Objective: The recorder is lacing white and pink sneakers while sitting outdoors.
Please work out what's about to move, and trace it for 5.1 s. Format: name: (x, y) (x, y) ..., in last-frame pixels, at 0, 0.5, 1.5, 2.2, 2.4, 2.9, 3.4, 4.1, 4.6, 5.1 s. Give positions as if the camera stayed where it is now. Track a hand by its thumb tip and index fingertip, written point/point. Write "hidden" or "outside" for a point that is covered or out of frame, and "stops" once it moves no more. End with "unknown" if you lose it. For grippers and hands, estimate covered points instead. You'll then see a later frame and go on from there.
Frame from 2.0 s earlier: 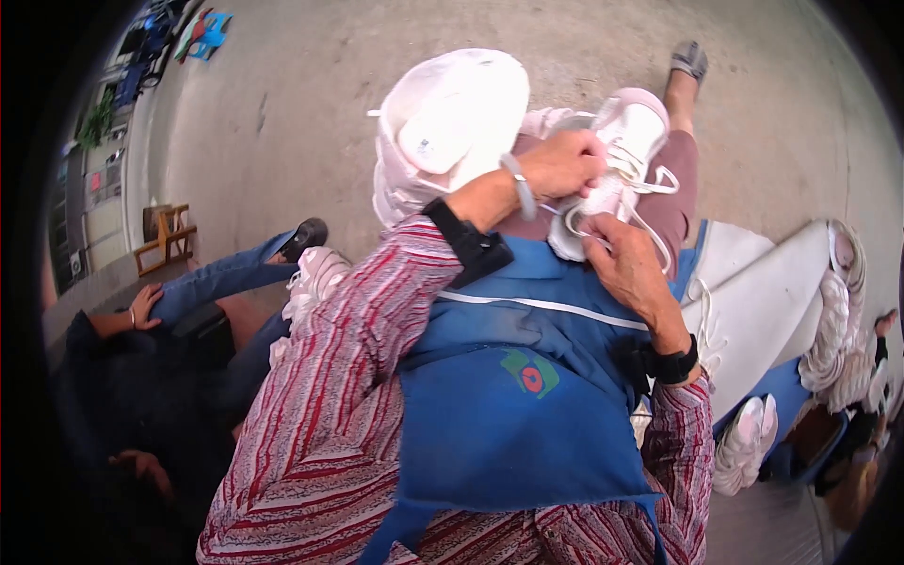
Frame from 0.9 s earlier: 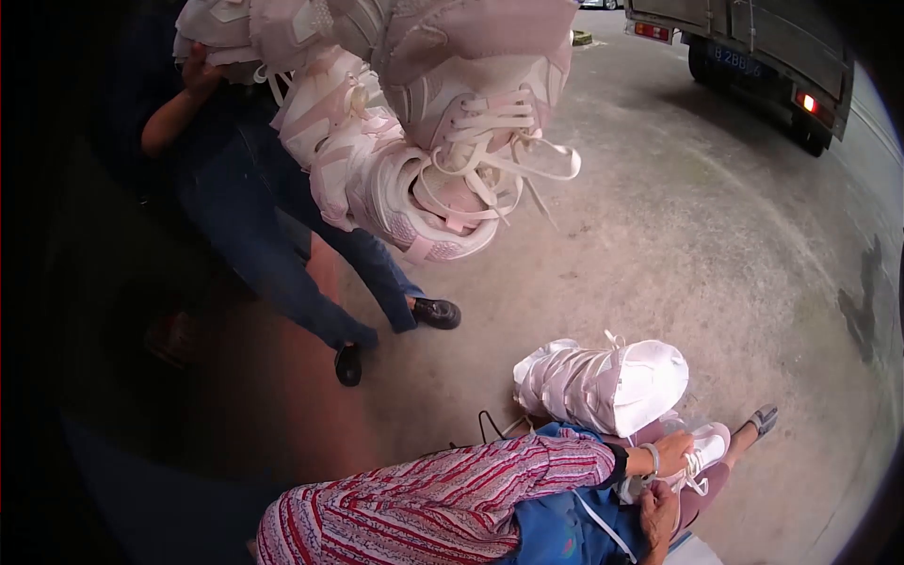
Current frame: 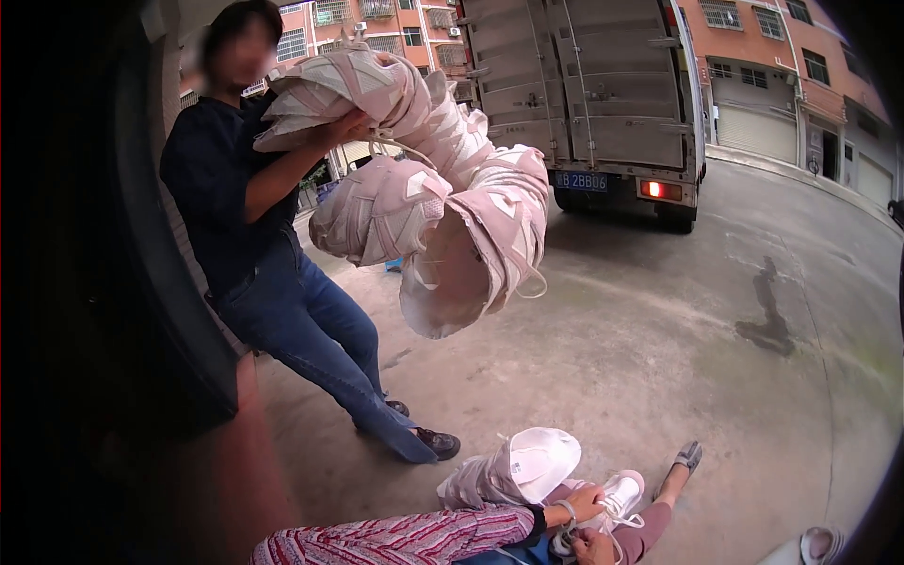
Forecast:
left hand: (602, 504)/(598, 500) (595, 497)/(593, 491) (610, 504)/(605, 498) (616, 507)/(613, 499) (616, 508)/(614, 498) (617, 507)/(609, 499) (598, 508)/(594, 502) (586, 491)/(589, 483) (595, 494)/(594, 484) (588, 490)/(588, 480)
right hand: (575, 539)/(576, 537) (578, 538)/(577, 538) (612, 545)/(612, 549) (624, 537)/(634, 531) (626, 533)/(631, 532) (621, 526)/(630, 525) (634, 538)/(637, 538) (599, 530)/(608, 529) (607, 529)/(614, 528) (604, 525)/(612, 522)

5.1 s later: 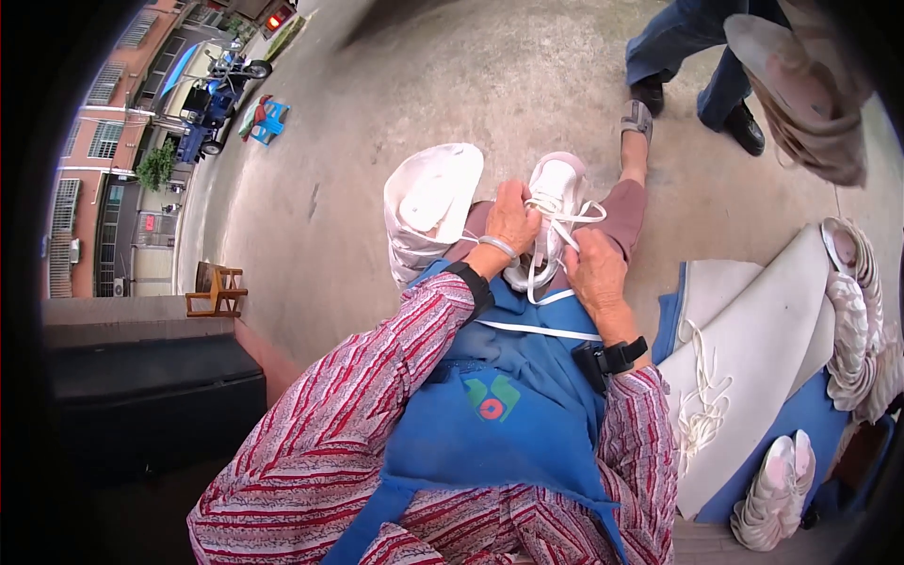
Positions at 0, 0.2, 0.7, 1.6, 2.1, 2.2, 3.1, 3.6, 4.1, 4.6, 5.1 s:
left hand: (529, 208)/(523, 195) (529, 198)/(522, 186) (539, 210)/(530, 193) (436, 240)/(430, 238) (435, 248)/(433, 243) (436, 256)/(430, 252) (430, 283)/(423, 282) (442, 256)/(440, 238) (508, 239)/(511, 224) (539, 213)/(537, 200) (529, 211)/(531, 202)
right hand: (569, 246)/(577, 239) (566, 240)/(572, 231) (577, 243)/(582, 237) (565, 238)/(572, 232) (565, 242)/(572, 240) (566, 240)/(574, 239) (561, 241)/(567, 238) (566, 240)/(573, 235) (584, 242)/(588, 241) (572, 252)/(574, 249) (604, 237)/(605, 230)

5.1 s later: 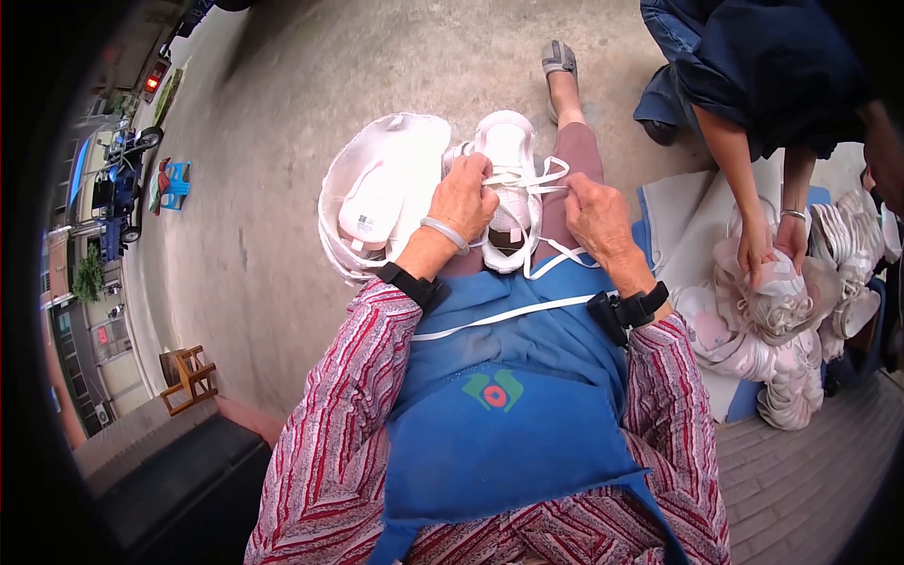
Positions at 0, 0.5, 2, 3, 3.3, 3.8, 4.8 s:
white and pink sneaker: (508, 188) (514, 183) (503, 174) (518, 168) (515, 172) (514, 182) (510, 179)
white shoelace: (528, 185) (517, 180) (521, 181) (526, 259) (542, 264) (542, 219) (516, 194)
left hand: (485, 189)/(484, 180) (482, 184)/(479, 173) (494, 208)/(508, 214) (506, 203)/(528, 206) (505, 207)/(526, 208) (492, 215)/(497, 220) (496, 175)/(494, 190)
right hand: (574, 195)/(573, 187) (537, 212)/(542, 211) (517, 226)/(528, 215) (538, 397)/(538, 392) (599, 438)/(589, 428) (557, 236)/(565, 224) (520, 222)/(533, 218)

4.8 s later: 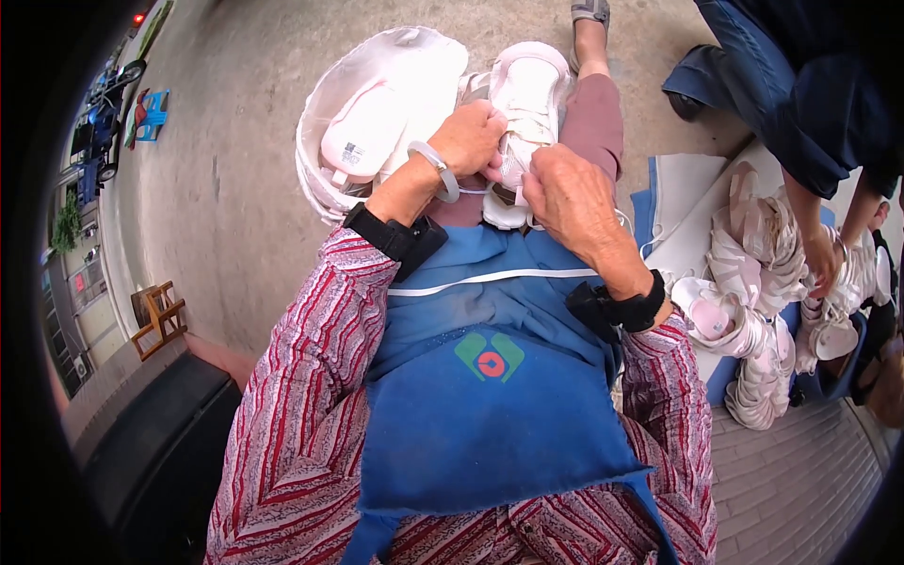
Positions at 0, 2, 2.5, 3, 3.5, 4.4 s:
white shoelace: (528, 144) (548, 174) (542, 143) (529, 141) (545, 210) (528, 142)
left hand: (507, 119)/(502, 135) (514, 155)/(537, 149) (507, 144)/(535, 137) (504, 151)/(531, 144) (512, 168)/(529, 164) (483, 144)/(507, 138)
right hand: (529, 177)/(544, 175) (557, 172)/(565, 138) (537, 171)/(552, 164) (526, 206)/(536, 206) (556, 190)/(567, 197) (536, 174)/(554, 161)

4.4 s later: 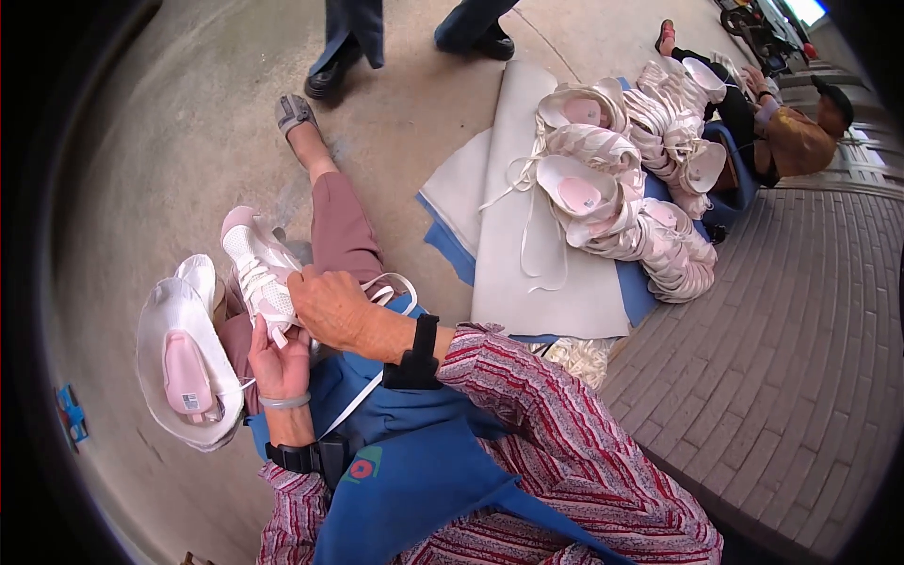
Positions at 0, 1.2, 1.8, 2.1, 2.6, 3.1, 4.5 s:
white and pink sneaker: (264, 278) (262, 285) (252, 289) (248, 288) hidden hidden hidden
white shoelace: (278, 294) (291, 329) (288, 373) (292, 375) (324, 357) (359, 334) (391, 329)
stack of white and pink shoe uppers: (188, 360) (188, 360) (188, 360) (188, 360) (188, 360) (188, 360) (213, 321)
left hand: (259, 317)/(272, 297) (278, 339)/(296, 343) (272, 350)/(297, 344) (285, 351)/(307, 351) (327, 356)/(339, 355) (366, 356)/(378, 360) (123, 439)/(118, 405)
right hand: (303, 310)/(305, 290) (315, 332)/(323, 324) (317, 433)/(318, 421) (330, 424)/(324, 414) (331, 351)/(299, 343) (355, 318)/(346, 306) (345, 277)/(336, 265)

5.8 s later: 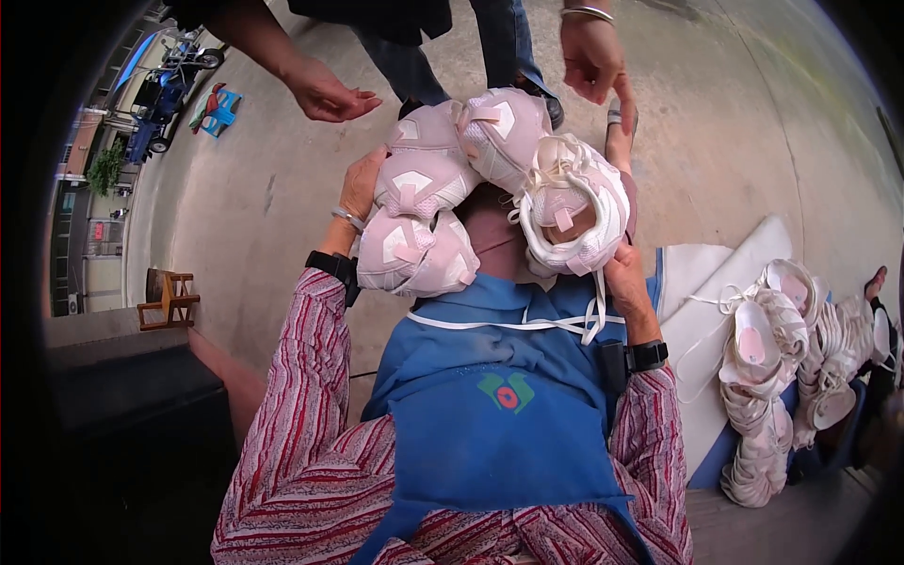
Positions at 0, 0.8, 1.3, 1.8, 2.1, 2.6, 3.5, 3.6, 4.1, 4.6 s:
white shoelace: (593, 316) (570, 311) (578, 303) (573, 293) (584, 282) (565, 275) (600, 252) (603, 250) (609, 247) (617, 260)
stack of white and pink shoe uppers: (480, 177) (492, 179) (491, 188) (483, 179) (488, 180) (486, 177) (473, 165) (472, 166) (464, 159) (480, 165)
left hand: (381, 156)/(388, 157) (344, 148)/(348, 145) (417, 169)/(407, 157) (488, 237)/(480, 244) (501, 229)/(491, 229) (511, 260)/(498, 255) (566, 264)/(589, 223) (560, 251)/(580, 220) (485, 217)/(498, 189) (541, 250)/(551, 240)
right hand: (593, 250)/(584, 244) (581, 245)/(563, 235) (589, 240)/(569, 230) (593, 235)/(582, 236) (618, 229)/(592, 230) (576, 219)/(569, 230) (622, 229)/(592, 235) (634, 229)/(596, 245) (649, 239)/(610, 265) (647, 249)/(613, 281)

